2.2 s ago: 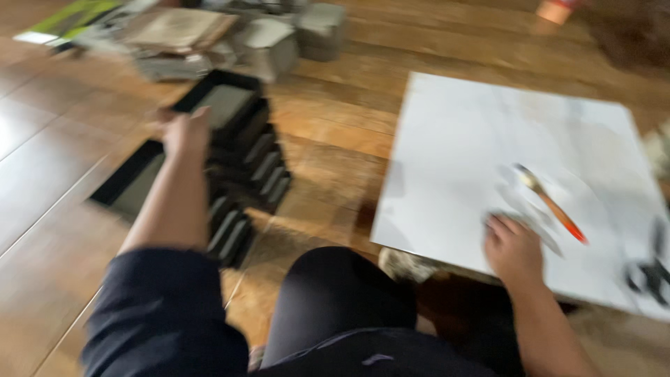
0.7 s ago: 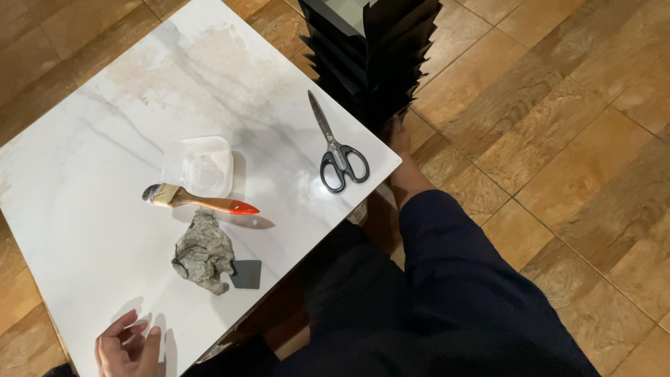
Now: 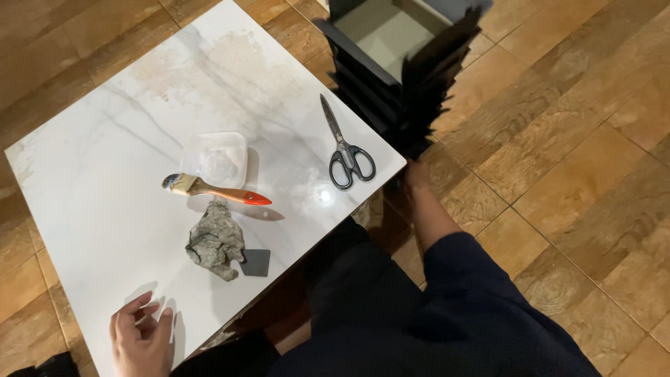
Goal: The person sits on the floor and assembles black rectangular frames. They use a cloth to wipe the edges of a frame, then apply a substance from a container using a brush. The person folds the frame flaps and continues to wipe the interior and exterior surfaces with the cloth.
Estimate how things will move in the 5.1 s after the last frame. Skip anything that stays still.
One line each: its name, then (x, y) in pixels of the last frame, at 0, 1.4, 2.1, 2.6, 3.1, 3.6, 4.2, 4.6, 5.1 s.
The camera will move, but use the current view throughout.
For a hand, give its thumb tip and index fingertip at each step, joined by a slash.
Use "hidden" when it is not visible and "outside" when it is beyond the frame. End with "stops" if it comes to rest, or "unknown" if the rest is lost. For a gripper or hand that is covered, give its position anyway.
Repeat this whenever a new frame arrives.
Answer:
black cardboard box with open flaps: (396, 31) (534, 156) (547, 150) (551, 146) (554, 146) (546, 141) (571, 146) (559, 149) (529, 158)
stack of black boxes with open flaps: (393, 96) (487, 208) (484, 194) stops
left hand: (167, 312)/(150, 297) (248, 206)/(237, 191) (251, 209)/(239, 190) (247, 206)/(242, 190) (247, 207)/(243, 190) (364, 200)/(375, 171) (472, 165)/(479, 157) (477, 163)/(487, 146) (428, 139)/(439, 113)
right hand: (404, 159)/(403, 157) (468, 262)/(474, 257) (498, 178)/(516, 178) (530, 174)/(545, 184) (538, 174)/(558, 191) (532, 175)/(547, 183) (559, 201)/(558, 180) (545, 206)/(538, 190) (516, 181)/(501, 180)

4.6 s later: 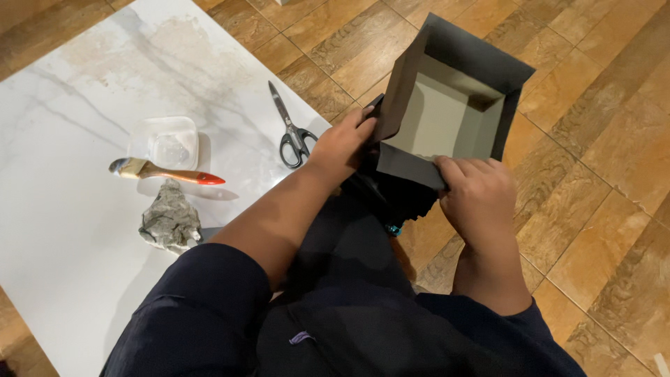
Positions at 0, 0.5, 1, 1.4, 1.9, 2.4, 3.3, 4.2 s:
black cardboard box with open flaps: (450, 107) (417, 148) (124, 249) (24, 301) outside (23, 314) outside outside
left hand: (372, 147)/(377, 125) (287, 177)/(297, 122) (88, 302)/(5, 244) outside outside (67, 338)/outside (50, 316)/(45, 277) outside
right hand: (451, 180)/(440, 166) (407, 192)/(393, 189) (178, 326)/(155, 298) (195, 256)/(186, 249) (181, 261)/(163, 263) (132, 296)/(135, 289) (141, 288)/(128, 281) (144, 278)/(128, 273)

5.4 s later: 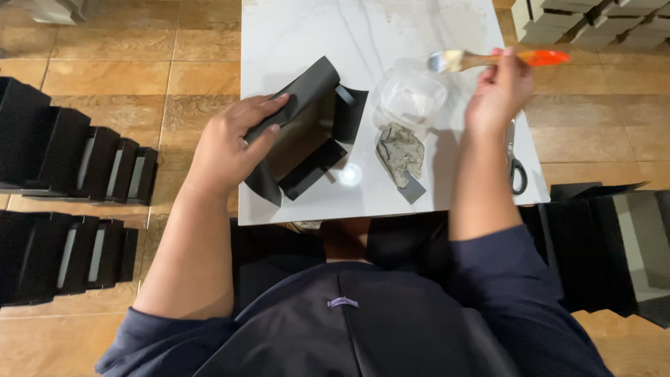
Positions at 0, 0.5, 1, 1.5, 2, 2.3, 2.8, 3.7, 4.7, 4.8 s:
black cardboard box with open flaps: (304, 131) (308, 125) (304, 134) (300, 142) (294, 143) (294, 139) (294, 141) (289, 144) stops
paintbrush with orange-tipped handle: (498, 60) (446, 79) (482, 87) (461, 122) (311, 166) (311, 167) (311, 159) (335, 156) (315, 158) (319, 144)
right hand: (511, 53)/(512, 59) (442, 73)/(462, 66) (499, 82)/(499, 86) (458, 112)/(456, 119) (302, 162)/(304, 165) (296, 167)/(300, 168) (300, 158)/(302, 161) (326, 154)/(333, 152) (322, 161)/(322, 153) (315, 151)/(321, 143)

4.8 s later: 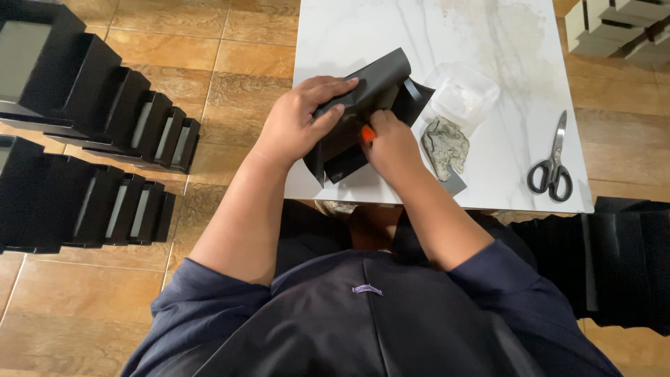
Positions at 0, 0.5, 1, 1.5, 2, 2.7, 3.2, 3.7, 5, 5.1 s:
black cardboard box with open flaps: (363, 116) (362, 117) (363, 120) (364, 121) (359, 115) (354, 130) (347, 126) (338, 130) stops
paintbrush with orange-tipped handle: (368, 129) (385, 141) (379, 139) (365, 152) (386, 156) (457, 106) stops
crumpled grey cloth: (445, 147) (445, 147) (445, 147) (445, 147) (445, 147) (445, 147) (445, 147) (435, 125) (399, 117) (396, 124)
left hand: (343, 106)/(354, 83) (344, 108)/(355, 84) (343, 110)/(354, 85) (343, 110)/(355, 85) (335, 103)/(345, 79) (295, 146)/(292, 131) (401, 124)/(383, 127) (381, 149)/(367, 145) (375, 156)/(363, 151) (375, 155)/(364, 150)
right hand: (363, 135)/(370, 128) (370, 145)/(373, 141) (362, 146)/(364, 144) (347, 157)/(348, 152) (380, 152)/(378, 151) (478, 106)/(462, 115) (403, 148)/(387, 146) (420, 148)/(416, 143) (397, 121)/(392, 117) (393, 129)/(390, 126)

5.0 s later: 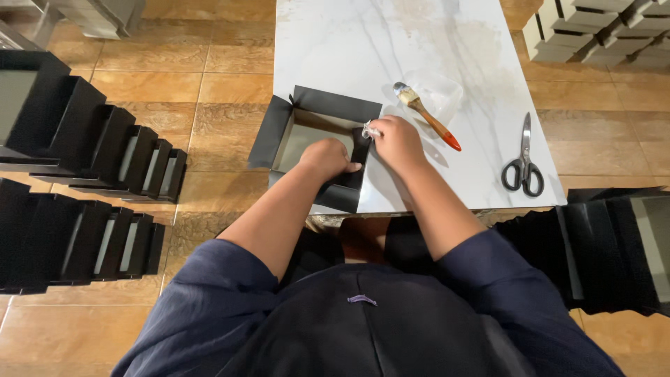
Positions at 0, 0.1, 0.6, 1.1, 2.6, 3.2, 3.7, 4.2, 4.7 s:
crumpled grey cloth: (372, 130) (370, 136) (372, 129) (363, 166) (372, 137) (366, 187) (373, 142) (372, 145) (363, 189)
left hand: (356, 169)/(345, 166) (356, 168)/(346, 165) (357, 168)/(346, 168) (358, 167)/(347, 166) (359, 169)/(348, 167) (340, 179)/(347, 146) (339, 183)/(346, 147) (339, 183)/(337, 155) (344, 184)/(335, 163)
right hand: (374, 134)/(369, 131) (371, 142)/(368, 140) (377, 134)/(370, 129) (373, 176)/(371, 176) (375, 145)/(372, 146) (367, 191)/(359, 187) (378, 143)/(372, 142) (375, 151)/(373, 147) (367, 191)/(361, 184)

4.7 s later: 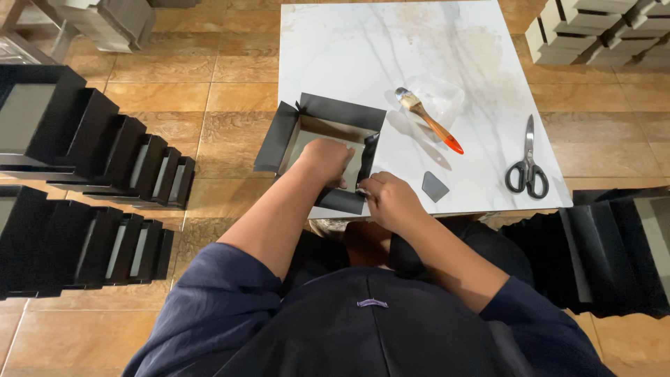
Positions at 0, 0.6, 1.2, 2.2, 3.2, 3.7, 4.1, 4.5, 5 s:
crumpled grey cloth: (363, 191) (365, 189) (369, 165) (369, 165) (368, 169) (375, 136) (366, 180) (367, 169) (393, 177)
left hand: (346, 188)/(337, 167) (345, 188)/(338, 163) (346, 186)/(336, 168) (345, 187)/(338, 164) (346, 186)/(336, 170) (344, 187)/(337, 169) (343, 187)/(340, 166) (341, 186)/(345, 158) (396, 197)/(388, 167)
right hand: (369, 195)/(363, 188) (373, 188)/(362, 181) (374, 169)/(369, 167) (375, 170)/(371, 168) (374, 170)/(369, 169) (379, 138)/(373, 137) (371, 183)/(368, 179) (372, 170)/(368, 168) (405, 175)/(397, 169)

